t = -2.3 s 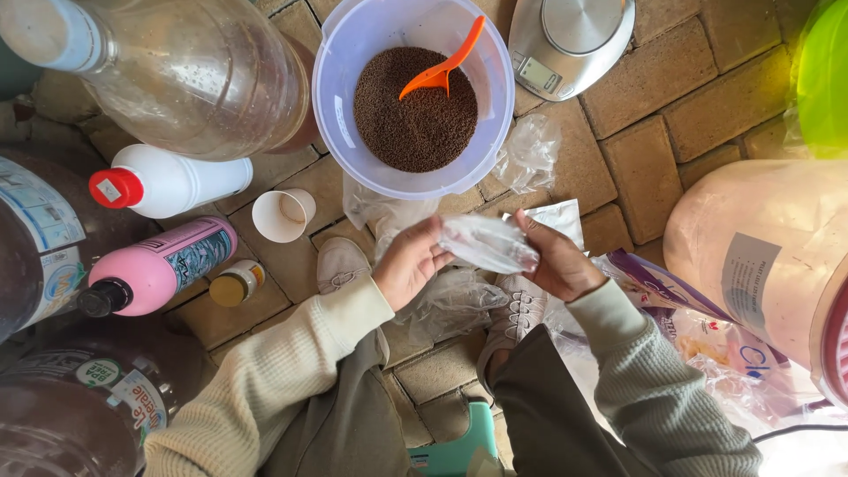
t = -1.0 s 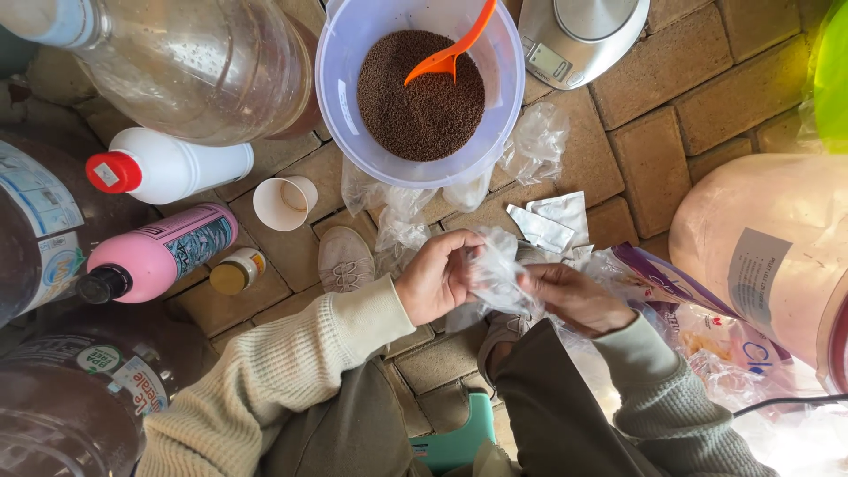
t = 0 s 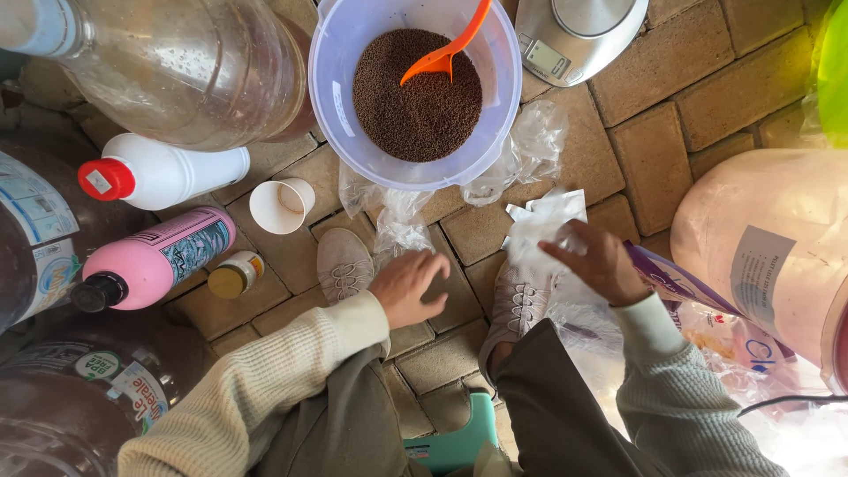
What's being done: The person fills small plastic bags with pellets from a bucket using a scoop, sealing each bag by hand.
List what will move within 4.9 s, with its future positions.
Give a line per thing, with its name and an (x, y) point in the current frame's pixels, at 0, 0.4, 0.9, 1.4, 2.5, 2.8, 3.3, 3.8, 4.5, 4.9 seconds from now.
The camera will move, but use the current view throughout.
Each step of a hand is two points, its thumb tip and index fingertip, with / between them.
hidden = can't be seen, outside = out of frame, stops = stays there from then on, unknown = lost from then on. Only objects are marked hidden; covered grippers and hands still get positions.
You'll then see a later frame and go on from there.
small clear plastic bag: (538, 242) (447, 182) stops
small clear plastic bag: (401, 231) (419, 249) (423, 242) (431, 244) (480, 269) (417, 286) (347, 274) (410, 291) (398, 265) (380, 272)
small clear plastic bag: hidden hidden hidden hidden hidden (560, 233) (394, 208) stops
left hand: (446, 291)/(441, 267) (409, 270)/(415, 257) (401, 283)/(425, 257) (414, 291)/(413, 281) (463, 303)/(464, 293) (398, 285)/(398, 268) (397, 297)/(400, 293) (318, 267)/(337, 268) (426, 342)/(412, 295) (395, 282)/(398, 292)
right hand: (543, 254)/(556, 241) (512, 248)/(520, 226) (499, 216)/(530, 193) (563, 169)/(571, 166) outside (625, 220)/(616, 216) (407, 308)/(409, 286) (492, 277)/(476, 272) (444, 292)/(450, 285) (430, 316)/(428, 303)

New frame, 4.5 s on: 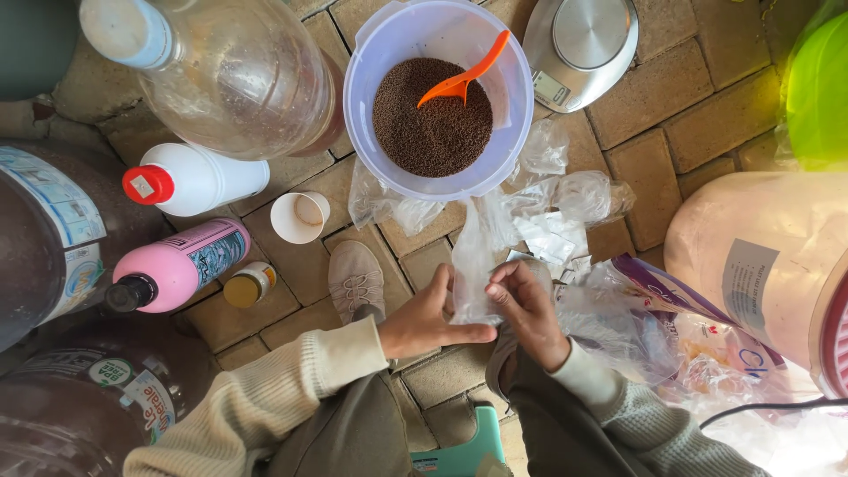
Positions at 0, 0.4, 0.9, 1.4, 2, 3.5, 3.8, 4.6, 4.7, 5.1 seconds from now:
orange plastic scoop: (458, 83) (458, 83) (458, 83) (458, 83) (458, 83) (493, 95) (512, 106) (533, 99) (529, 112) (529, 121)
small clear plastic bag: (477, 265) (460, 271) (480, 279) (476, 287) (443, 279) hidden hidden hidden hidden hidden
small clear plastic bag: (510, 212) (510, 212) (510, 212) (510, 212) (510, 212) (468, 297) (436, 316) (459, 279) (461, 280) (449, 293)
left hand: (486, 336)/(462, 293) (447, 280)/(448, 290) (444, 279)/(452, 286) (449, 282)/(453, 286) (419, 277)/(408, 253) (444, 286)/(472, 259) (414, 287)/(436, 259) (437, 253)/(449, 186) (436, 254)/(449, 185) (411, 259)/(428, 248)
right hand: (490, 289)/(494, 283) (479, 312)/(475, 300) (509, 255)/(481, 263) (504, 266)/(473, 266) (461, 263)/(467, 251) (485, 113)/(487, 82) (534, 108)/(539, 99) (554, 113)/(558, 116) (549, 127)/(552, 129) (546, 130)/(541, 129)

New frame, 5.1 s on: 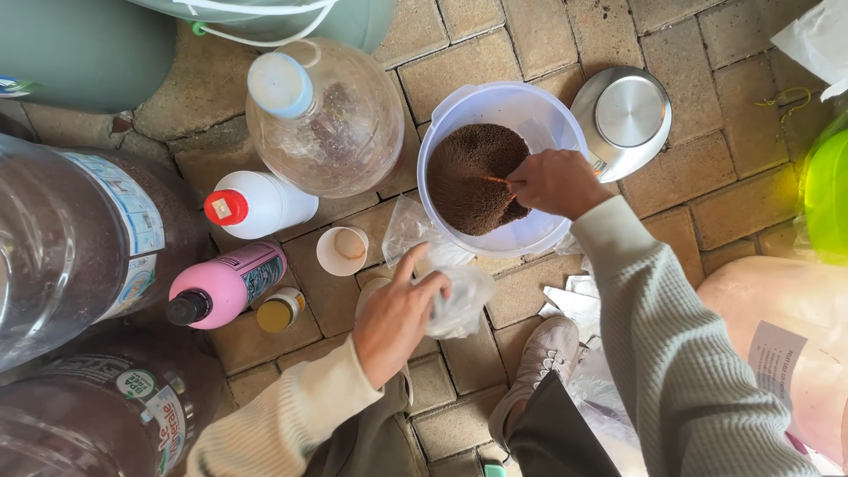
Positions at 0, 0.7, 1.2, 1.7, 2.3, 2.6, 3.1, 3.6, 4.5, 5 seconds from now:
orange plastic scoop: (504, 183) (569, 144) (525, 160) (510, 180) (495, 137) (500, 172) (499, 155) (535, 158) (476, 169) (487, 177)
small clear plastic bag: (457, 297) (484, 180) (514, 167) (482, 191) (478, 226) (476, 223) (485, 230) (474, 196) (461, 179) (436, 181)
left hand: (419, 302)/(432, 292) (481, 205)/(474, 134) (524, 198)/(503, 131) (466, 208)/(443, 136) (465, 226)/(451, 218) (464, 217)/(451, 211) (473, 226)/(458, 221) (458, 188)/(446, 187) (433, 165)/(427, 167) (402, 180)/(404, 177)
right hand: (517, 187)/(514, 187) (639, 140)/(626, 139) (548, 181)/(557, 182) (559, 191)/(538, 168) (514, 148)/(511, 137) (503, 175)/(501, 173) (533, 164)/(532, 160) (588, 167)/(584, 159) (526, 187)/(504, 159) (506, 181)/(507, 154)

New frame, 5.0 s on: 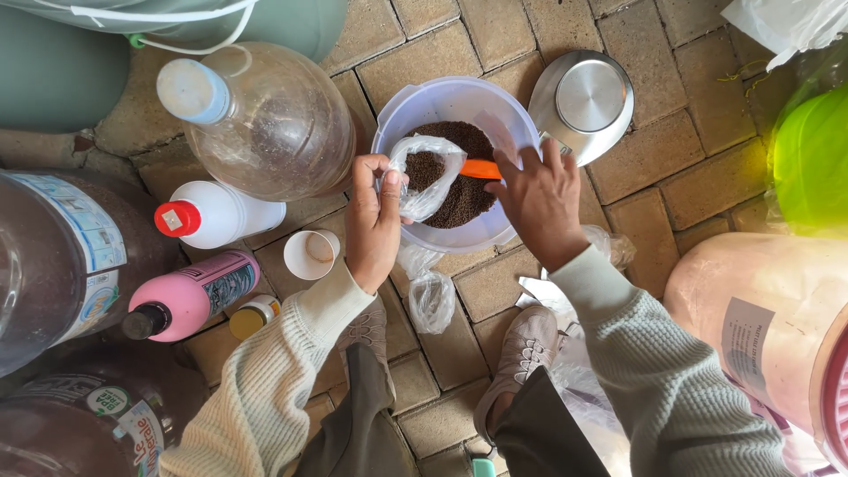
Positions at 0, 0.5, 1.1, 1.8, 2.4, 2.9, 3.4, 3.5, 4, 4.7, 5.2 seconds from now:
orange plastic scoop: (482, 170) (441, 167) (441, 167) (441, 167) (441, 167) (448, 178) (453, 186) (459, 183) (457, 161) (484, 198) (509, 218)
small clear plastic bag: (425, 175) (429, 190) (438, 173) (535, 307) (477, 283) (455, 284) stops
small clear plastic bag: (544, 202) (544, 202) (544, 202) (544, 202) (529, 218) (499, 184) (415, 128) (411, 132) (420, 143) (454, 137) (461, 133)
left hand: (391, 174)/(394, 170) (400, 185)/(399, 180) (400, 165)/(400, 126) (502, 324)/(502, 300) (472, 299)/(464, 285) (470, 196)/(454, 168) (374, 172)/(383, 180) (375, 171)/(391, 176) (415, 162)/(410, 126) (447, 151)/(455, 109) (431, 155)/(462, 99)
right hand: (501, 175)/(502, 146) (466, 173)/(447, 171) (473, 181)/(485, 161) (568, 303)/(563, 284) (540, 205)/(548, 222) (571, 188)/(587, 184) (458, 169)/(449, 149) (470, 177)/(463, 153) (455, 166)/(440, 142) (510, 200)/(508, 193) (548, 204)/(538, 198)

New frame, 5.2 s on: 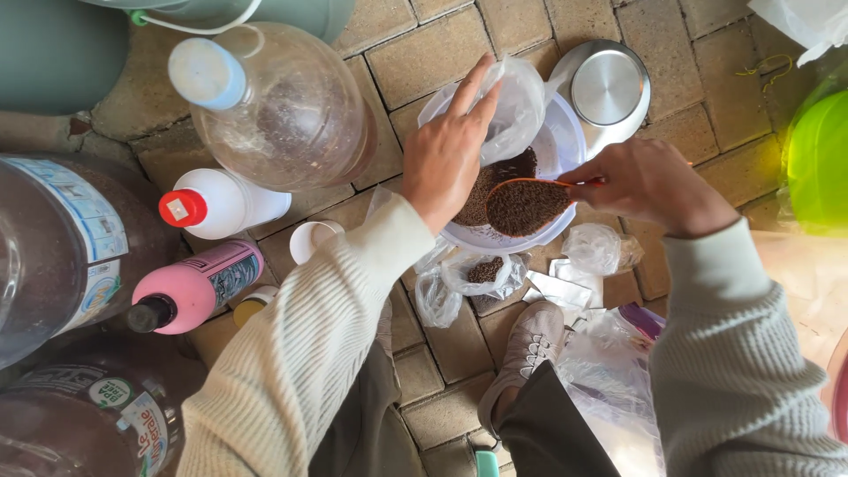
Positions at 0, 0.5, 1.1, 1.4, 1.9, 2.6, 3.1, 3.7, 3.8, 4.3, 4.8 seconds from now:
orange plastic scoop: (533, 204) (541, 186) (487, 147) (581, 124) (557, 166) (517, 195) (531, 161) (506, 151) (534, 151) (524, 153) (510, 133)
small clear plastic bag: (504, 110) (496, 144) (472, 147) (466, 135) (478, 132) (486, 130) (494, 184) (477, 151) (472, 154) (461, 164) (457, 169)
left hand: (455, 136)/(492, 77) (466, 183)/(482, 141) (461, 180)/(452, 120) (450, 161)/(434, 98) (459, 166)/(454, 105) (463, 157)/(466, 98) (482, 198)/(482, 159) (474, 177)/(457, 115) (469, 177)/(450, 116) (448, 185)/(445, 135) (441, 196)/(442, 147)
right hand: (573, 191)/(561, 184) (586, 180)/(578, 170) (524, 169)/(518, 122) (619, 146)/(621, 126) (503, 177)/(507, 174) (567, 183)/(540, 179) (581, 157)/(571, 158) (553, 177)/(535, 146) (568, 181)/(569, 155) (547, 176)/(561, 153) (547, 161)/(544, 131)

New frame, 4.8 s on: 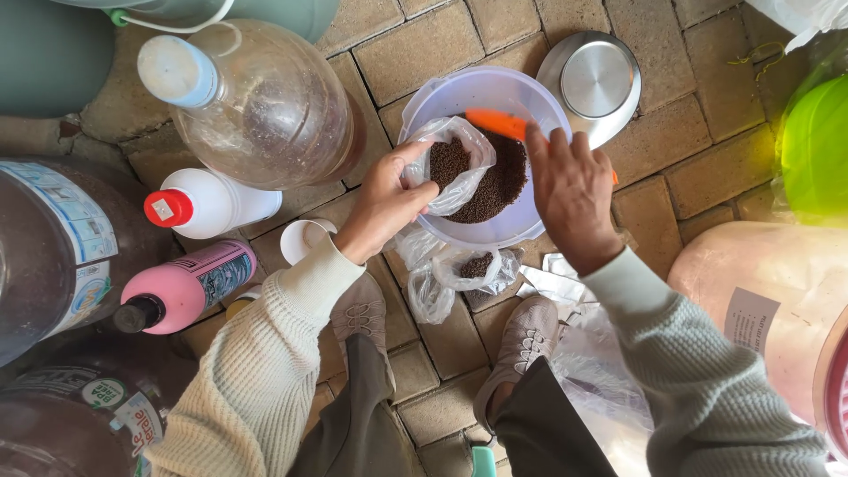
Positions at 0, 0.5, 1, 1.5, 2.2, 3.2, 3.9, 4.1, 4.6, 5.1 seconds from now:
orange plastic scoop: (504, 126) (517, 136) (487, 87) (743, 120) (624, 145) (465, 172) (498, 188) (492, 185) (547, 167) (558, 169)
small clear plastic bag: (449, 163) (448, 167) (478, 191) (621, 222) (572, 225) stops
small clear plastic bag: (372, 214) (372, 214) (372, 214) (372, 214) (400, 249) (423, 274) (447, 297) (407, 312) (441, 175) (465, 166)
left hand: (433, 190)/(434, 140) (432, 196)/(433, 140) (448, 234)/(464, 169) (416, 267)/(403, 257) (378, 243)/(373, 237) (415, 268)/(440, 233) (433, 275)/(448, 242) (408, 281)/(419, 264) (462, 182)/(446, 123) (502, 193)/(506, 130)
right hand: (542, 154)/(539, 123) (556, 148)/(558, 139) (506, 173)/(513, 153) (674, 199)/(686, 203) (631, 188)/(632, 203) (491, 164)/(472, 158) (523, 182)/(514, 186) (534, 172)/(524, 174) (616, 175)/(608, 177) (630, 169)/(623, 168)

